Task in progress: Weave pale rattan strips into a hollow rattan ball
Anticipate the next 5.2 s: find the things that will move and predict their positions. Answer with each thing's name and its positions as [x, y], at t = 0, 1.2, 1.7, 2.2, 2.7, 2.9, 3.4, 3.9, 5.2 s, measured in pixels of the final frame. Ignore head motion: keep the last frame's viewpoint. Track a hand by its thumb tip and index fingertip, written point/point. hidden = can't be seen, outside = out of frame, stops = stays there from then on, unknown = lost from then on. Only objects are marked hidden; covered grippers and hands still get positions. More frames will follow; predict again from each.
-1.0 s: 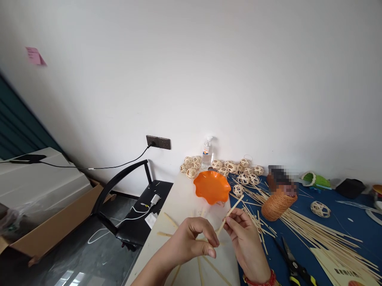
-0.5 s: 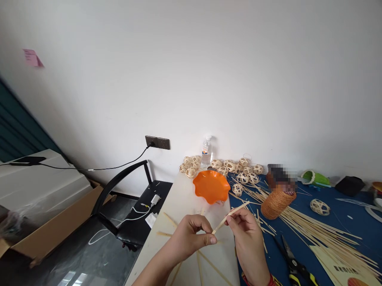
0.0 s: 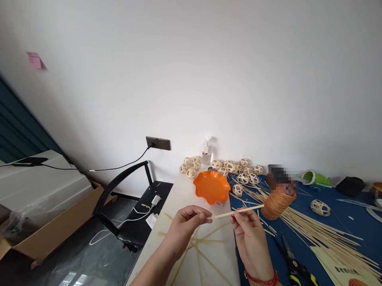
pale flat rattan strip: [235, 212] [282, 242] [316, 235] hidden hidden hidden hidden hidden hidden
pale flat rattan strip: hidden hidden hidden hidden [306, 212] [307, 213] [353, 212] [280, 213] hidden
left hand: [206, 213]/[209, 215] [206, 211]/[204, 203] [204, 211]/[201, 201] [202, 210]/[202, 202] [200, 211]/[202, 203] [200, 212]/[203, 204] [202, 215]/[206, 207] [200, 215]/[205, 208] [197, 217]/[204, 209]
right hand: [237, 211]/[240, 211] [286, 237]/[287, 238] [304, 230]/[303, 227] [297, 208]/[298, 204] [297, 208]/[297, 203] [300, 207]/[300, 203] [347, 212]/[344, 209] [277, 199]/[274, 192] unknown

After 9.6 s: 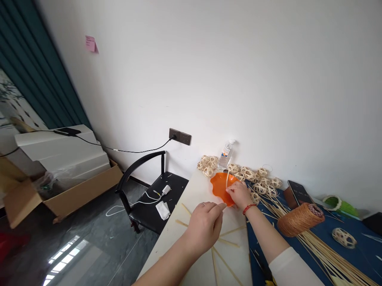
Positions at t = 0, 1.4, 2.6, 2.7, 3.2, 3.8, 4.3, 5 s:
pale flat rattan strip: hidden [234, 194] [222, 203] [222, 203] [230, 192] [238, 184] [239, 197] [232, 201]
left hand: [219, 212]/[227, 207] [220, 213]/[227, 207] [218, 207]/[223, 207] [218, 206]/[222, 206] [217, 207]/[222, 206] [210, 198]/[202, 184] [212, 204]/[209, 189] [212, 207]/[213, 192]

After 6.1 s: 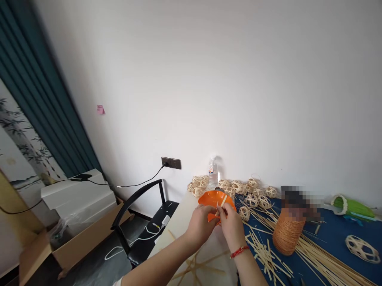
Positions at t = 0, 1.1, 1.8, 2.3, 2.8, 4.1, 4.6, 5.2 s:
pale flat rattan strip: [221, 205] hidden [214, 208] [213, 210] [213, 208] [214, 210] [216, 207] [213, 206]
right hand: [220, 206]/[220, 215] [232, 200]/[231, 203] stops

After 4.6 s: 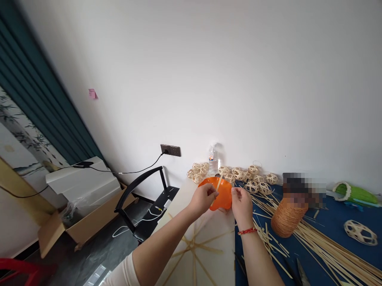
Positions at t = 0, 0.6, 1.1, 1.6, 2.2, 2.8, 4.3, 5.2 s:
pale flat rattan strip: [215, 193] [213, 192] [213, 193] [216, 189] [208, 189] [210, 188] [215, 192] [215, 188]
left hand: [216, 193]/[215, 196] [214, 193]/[212, 191] [214, 196]/[212, 192] [215, 190]/[216, 190] [199, 187]/[202, 186] [204, 187]/[204, 187] [219, 195]/[216, 193] [217, 192]/[215, 187]

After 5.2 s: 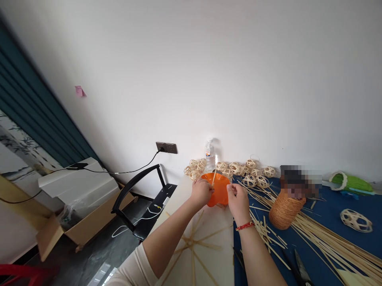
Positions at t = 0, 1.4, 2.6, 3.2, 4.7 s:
pale flat rattan strip: [213, 184] [209, 193] [209, 186] [210, 189] [219, 183]
left hand: [214, 188]/[212, 183] [211, 186]/[209, 183] [215, 191]/[213, 187] [213, 190]/[212, 197] [196, 191]/[199, 191]
right hand: [229, 185]/[228, 189] [226, 184]/[228, 187] [228, 186]/[228, 189] [228, 186]/[227, 189] [231, 177]/[230, 181]

